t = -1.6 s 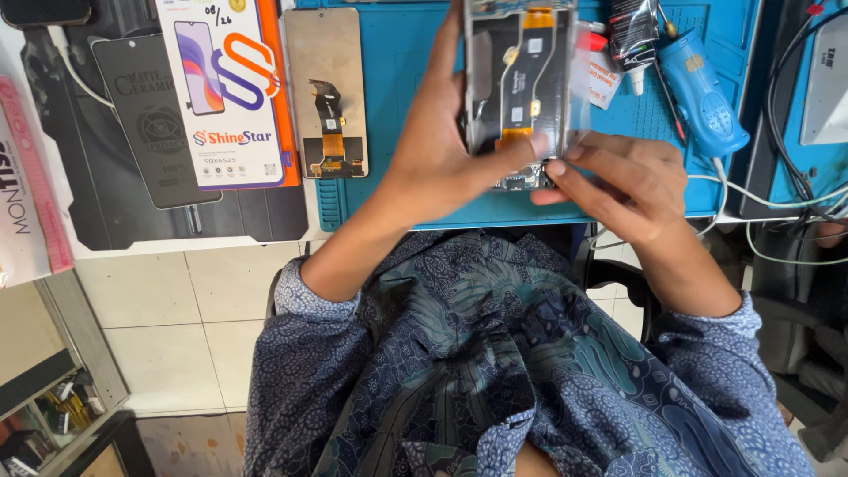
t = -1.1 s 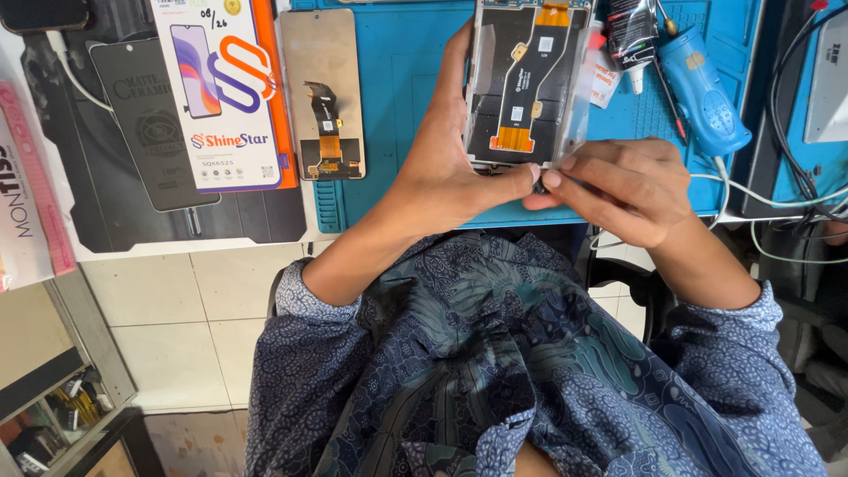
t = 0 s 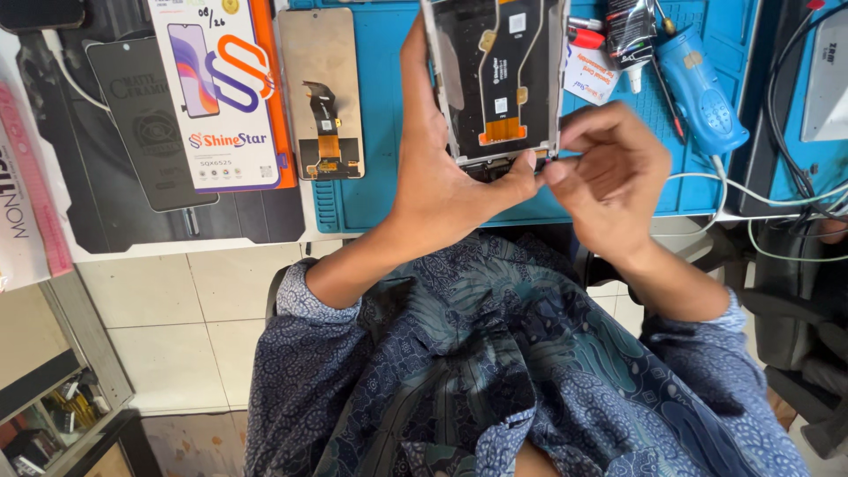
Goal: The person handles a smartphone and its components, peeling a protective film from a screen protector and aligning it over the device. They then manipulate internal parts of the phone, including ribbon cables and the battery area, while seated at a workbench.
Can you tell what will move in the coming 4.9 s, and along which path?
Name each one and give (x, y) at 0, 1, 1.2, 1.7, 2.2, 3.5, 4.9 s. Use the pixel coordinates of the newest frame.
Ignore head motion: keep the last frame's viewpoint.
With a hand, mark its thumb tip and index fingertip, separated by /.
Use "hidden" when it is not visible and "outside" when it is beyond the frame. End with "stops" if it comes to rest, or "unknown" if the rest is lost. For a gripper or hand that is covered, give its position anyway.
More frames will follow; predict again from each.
opened smartphone chassis with ribbon cables: (497, 46) (452, 59) (441, 55) (440, 54) (446, 48) (436, 57) (423, 37)
left hand: (530, 160)/(437, 27) (528, 142)/(415, 67) (526, 138)/(413, 71) (526, 137)/(412, 67) (502, 167)/(386, 58) (504, 173)/(382, 76) (495, 132)/(377, 40)
right hand: (563, 173)/(576, 134) (546, 127)/(542, 127) (546, 128)/(545, 118) (553, 123)/(547, 126) (578, 120)/(551, 116) (572, 126)/(552, 119) (544, 109)/(530, 88)

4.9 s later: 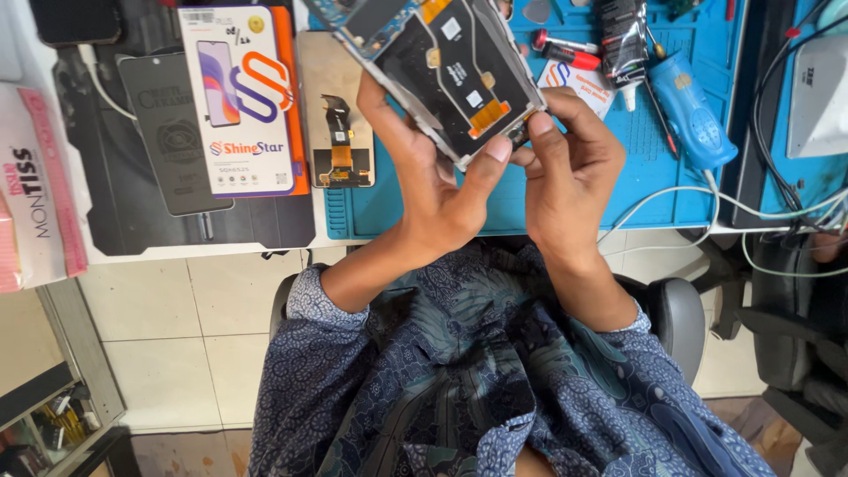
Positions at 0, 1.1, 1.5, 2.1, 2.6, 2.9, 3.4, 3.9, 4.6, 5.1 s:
opened smartphone chassis with ribbon cables: (431, 56) (458, 70) (450, 78) (456, 68) (460, 64) (467, 76) (482, 132) (491, 135) (490, 146) (482, 146)
left hand: (497, 141)/(390, 58) (450, 34)/(431, 20) (442, 40)/(426, 23) (445, 36)/(430, 17) (441, 39)/(425, 8) (442, 56)/(411, 15) (433, 121)/(424, 81) (443, 133)/(438, 94) (464, 163)/(452, 100) (459, 158)/(444, 88)
right hand: (541, 121)/(528, 102) (533, 116)/(527, 101) (524, 123)/(515, 105) (537, 116)/(535, 85) (548, 97)/(545, 74) (548, 97)/(547, 79) (567, 101)/(559, 77) (574, 94)/(567, 87) (563, 111)/(558, 113) (555, 119)/(552, 109)

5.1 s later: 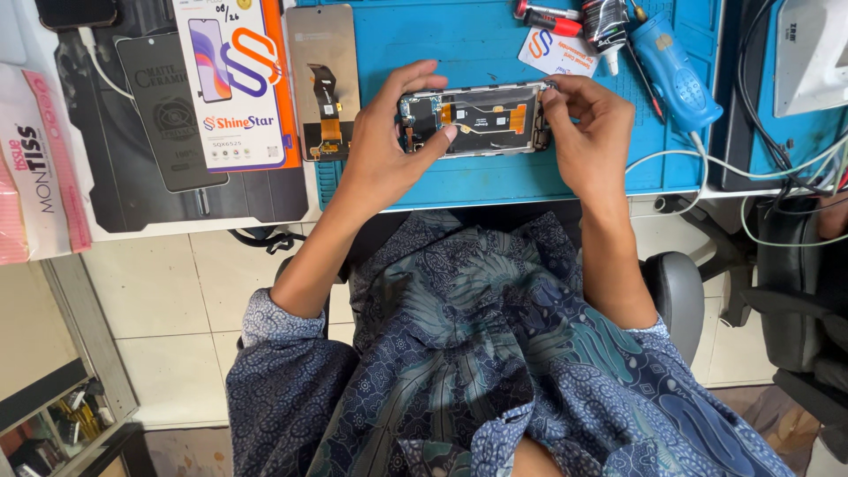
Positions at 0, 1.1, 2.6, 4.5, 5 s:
left hand: (452, 132)/(434, 60) (456, 129)/(438, 56) (439, 111)/(429, 64) unknown
right hand: (549, 92)/(546, 82) (544, 103)/(543, 88) (545, 93)/(543, 85) (511, 106)/(505, 78) (513, 107)/(508, 80)

